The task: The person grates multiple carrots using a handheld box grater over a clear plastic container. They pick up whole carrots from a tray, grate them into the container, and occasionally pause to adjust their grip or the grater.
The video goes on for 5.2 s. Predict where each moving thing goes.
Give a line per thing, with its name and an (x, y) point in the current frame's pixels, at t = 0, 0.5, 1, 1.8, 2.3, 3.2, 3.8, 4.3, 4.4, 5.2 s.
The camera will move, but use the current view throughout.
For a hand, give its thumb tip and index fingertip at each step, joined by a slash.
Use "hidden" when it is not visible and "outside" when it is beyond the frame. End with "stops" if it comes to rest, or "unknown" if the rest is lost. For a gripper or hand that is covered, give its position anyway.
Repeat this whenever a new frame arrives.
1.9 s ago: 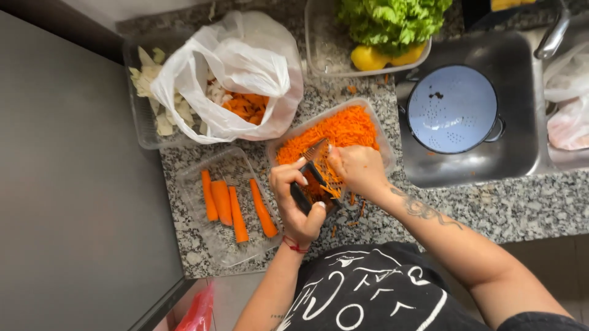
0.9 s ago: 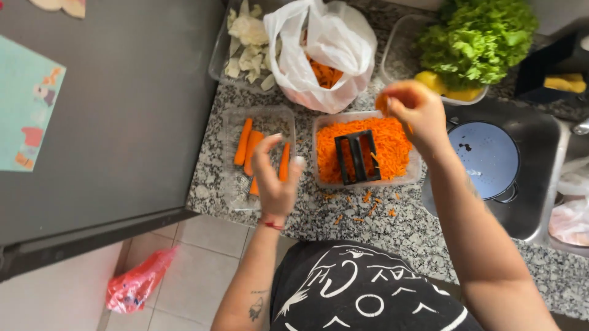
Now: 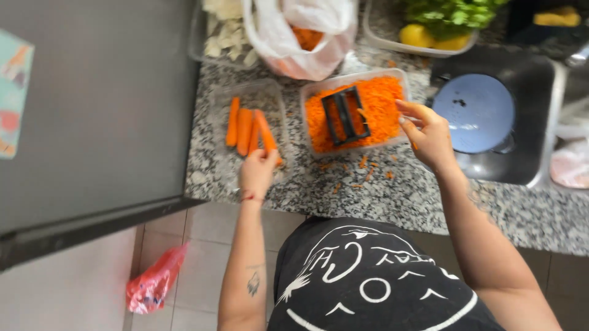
metal box grater with black handle: (345, 117) (359, 114) (376, 110) (370, 97) (360, 114) (344, 115) (344, 120) (348, 123) (343, 120) (334, 119)
peeled carrot: (267, 136) (448, 61) (420, 108) (426, 105) (412, 112) (377, 100) (378, 107) (378, 104) (378, 104) (357, 106)
left hand: (275, 150)/(274, 158) (396, 130)/(386, 81) (399, 137)/(383, 75) (399, 129)/(369, 55) (388, 145)/(360, 75) (359, 130)/(326, 117) (362, 135)/(332, 121) (361, 141)/(335, 125) (358, 136)/(331, 122) (343, 133)/(314, 117)
right hand: (401, 120)/(399, 103) (431, 89)/(426, 87) (408, 131)/(417, 125) (413, 126)/(422, 123) (418, 129)/(431, 113) (389, 82)/(401, 98) (381, 88)/(394, 106) (378, 90)/(385, 98) (384, 83)/(393, 102) (361, 91)/(373, 107)

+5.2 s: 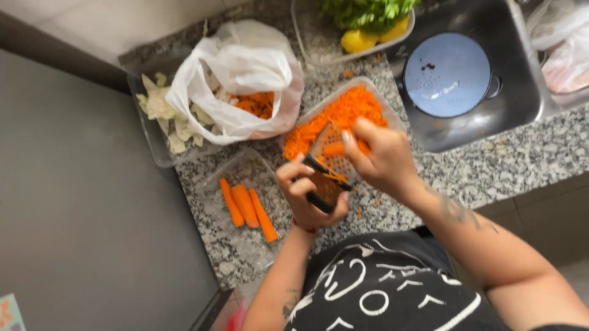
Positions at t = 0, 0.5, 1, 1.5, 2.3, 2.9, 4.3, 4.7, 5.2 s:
metal box grater with black handle: (327, 170) (330, 167) (336, 170) (336, 174) (339, 167) (336, 167) (325, 170) stops
peeled carrot: (342, 148) (349, 124) (358, 155) (360, 139) (365, 155) (357, 144) (340, 142) (355, 122) (344, 156)
left hand: (346, 193)/(310, 192) (346, 187)/(310, 187) (355, 189)/(322, 190) (353, 201)/(318, 201) (363, 194)/(331, 194) (357, 196)/(323, 198) (345, 197)/(308, 196) (345, 192)/(309, 189) (347, 191)/(311, 190)
right hand: (341, 140)/(360, 147) (339, 119)/(353, 123) (350, 143)/(370, 150) (353, 127)/(367, 136) (359, 149)/(374, 154) (351, 140)/(367, 144) (333, 133)/(349, 139) (345, 118)/(355, 122) (330, 151)/(347, 158)

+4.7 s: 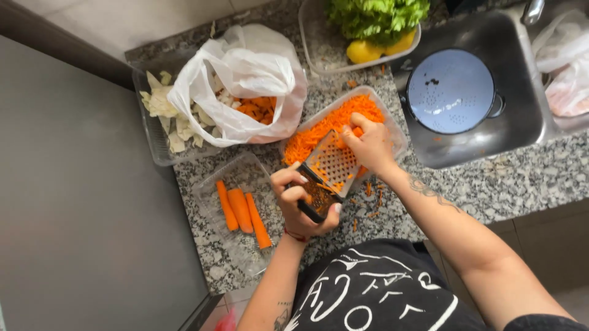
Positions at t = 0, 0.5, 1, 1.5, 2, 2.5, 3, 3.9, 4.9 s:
metal box grater with black handle: (326, 176) (322, 178) (331, 174) (328, 174) (335, 172) (328, 173) (330, 172) (334, 171) (346, 176)
peeled carrot: (353, 134) (339, 168) (358, 147) (350, 174) (360, 148) (345, 157) (346, 143) (349, 138) hidden
left hand: (339, 204)/(302, 200) (340, 204)/(305, 201) (344, 201)/(308, 197) (344, 201)/(308, 195) (347, 201)/(314, 196) (346, 198)/(311, 192) (345, 198)/(312, 196) (349, 199)/(314, 192) (360, 203)/(329, 190)
right hand: (344, 130)/(354, 135) (326, 162)/(343, 170) (353, 141)/(360, 147) (341, 165)/(351, 175) (352, 141)/(360, 148) (333, 150)/(345, 155) (338, 134)/(346, 137) (343, 133)/(350, 130) (355, 134)/(362, 126)

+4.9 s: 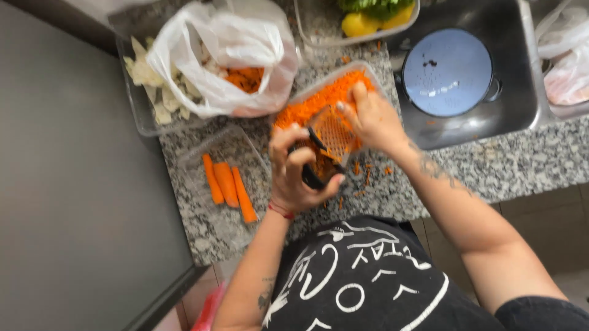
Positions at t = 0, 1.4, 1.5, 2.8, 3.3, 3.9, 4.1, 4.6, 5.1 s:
peeled carrot: hidden (353, 111) (353, 111) hidden hidden (343, 118) (335, 123) (340, 115) (344, 118)
left hand: (341, 176)/(310, 161) (341, 189)/(341, 181) (352, 180)/(354, 173) (357, 213)/(297, 176) (369, 164)/(333, 135) (349, 156)/(315, 158) (345, 153)/(314, 156) stops
right hand: (343, 108)/(350, 100) (437, 148)/(429, 142) (437, 140)/(429, 135) (355, 112)/(346, 98) (349, 115)/(358, 104) (339, 110)/(344, 110) (331, 122)/(341, 121) (332, 113)/(343, 115) (340, 118)/(347, 116)

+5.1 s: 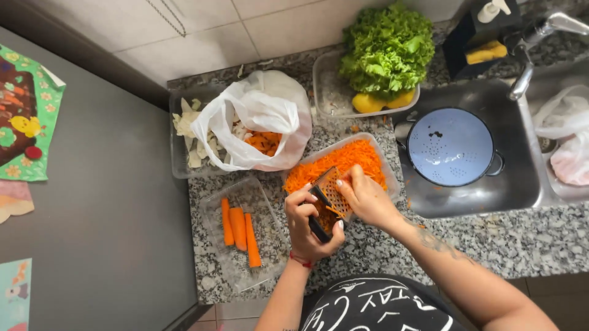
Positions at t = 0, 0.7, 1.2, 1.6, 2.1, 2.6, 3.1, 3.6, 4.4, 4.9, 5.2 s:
metal box grater with black handle: (327, 202) (331, 207) (324, 204) (327, 204) (324, 204) (325, 210) (326, 214) (348, 228) (351, 233) (355, 227) (354, 223)
peeled carrot: (345, 183) (350, 182) (335, 195) (343, 181) (338, 187) (343, 192) (348, 198) (353, 203) hidden hidden hidden
left hand: (339, 221)/(313, 221) (340, 226)/(314, 224) (334, 221)/(308, 222) (336, 222)/(310, 222) (333, 221)/(308, 221) (315, 244)/(301, 229) (325, 251)/(305, 235) (374, 250)/(354, 262) (381, 256)/(361, 268) (385, 251)/(365, 262) (383, 246)/(363, 256)
right hand: (340, 184)/(347, 182) (343, 178)/(354, 181) (326, 189)/(341, 195) (334, 177)/(344, 182) (327, 181)/(342, 189) (349, 184)/(357, 186) (340, 189)/(353, 196) (343, 206)/(358, 202) (348, 221)/(365, 218) (349, 205)/(363, 206) (353, 203)/(368, 204)

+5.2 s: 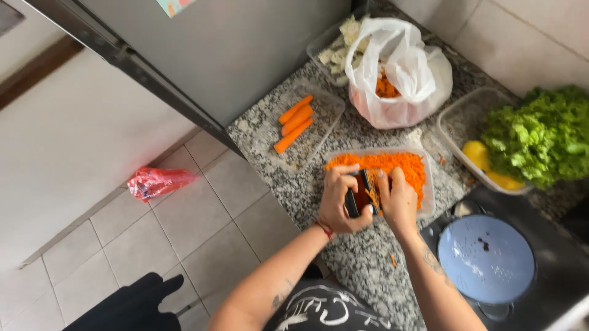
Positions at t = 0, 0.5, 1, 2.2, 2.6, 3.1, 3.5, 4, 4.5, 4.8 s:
metal box grater with black handle: (362, 193) (358, 173) (351, 158) (356, 165) (357, 164) (360, 162) stops
peeled carrot: hidden (377, 179) (372, 172) (365, 184) (367, 194) (370, 187) (382, 190) stops
left hand: (369, 207)/(352, 195) (354, 187)/(342, 169) (343, 174)/(335, 155) (348, 180)/(341, 161) stops
right hand: (383, 173)/(388, 188) (376, 181)/(383, 188) (372, 167)/(371, 184) (355, 192)/(372, 179) (368, 188)/(375, 185) (372, 177)/(372, 182) (382, 181)/(382, 186) stops

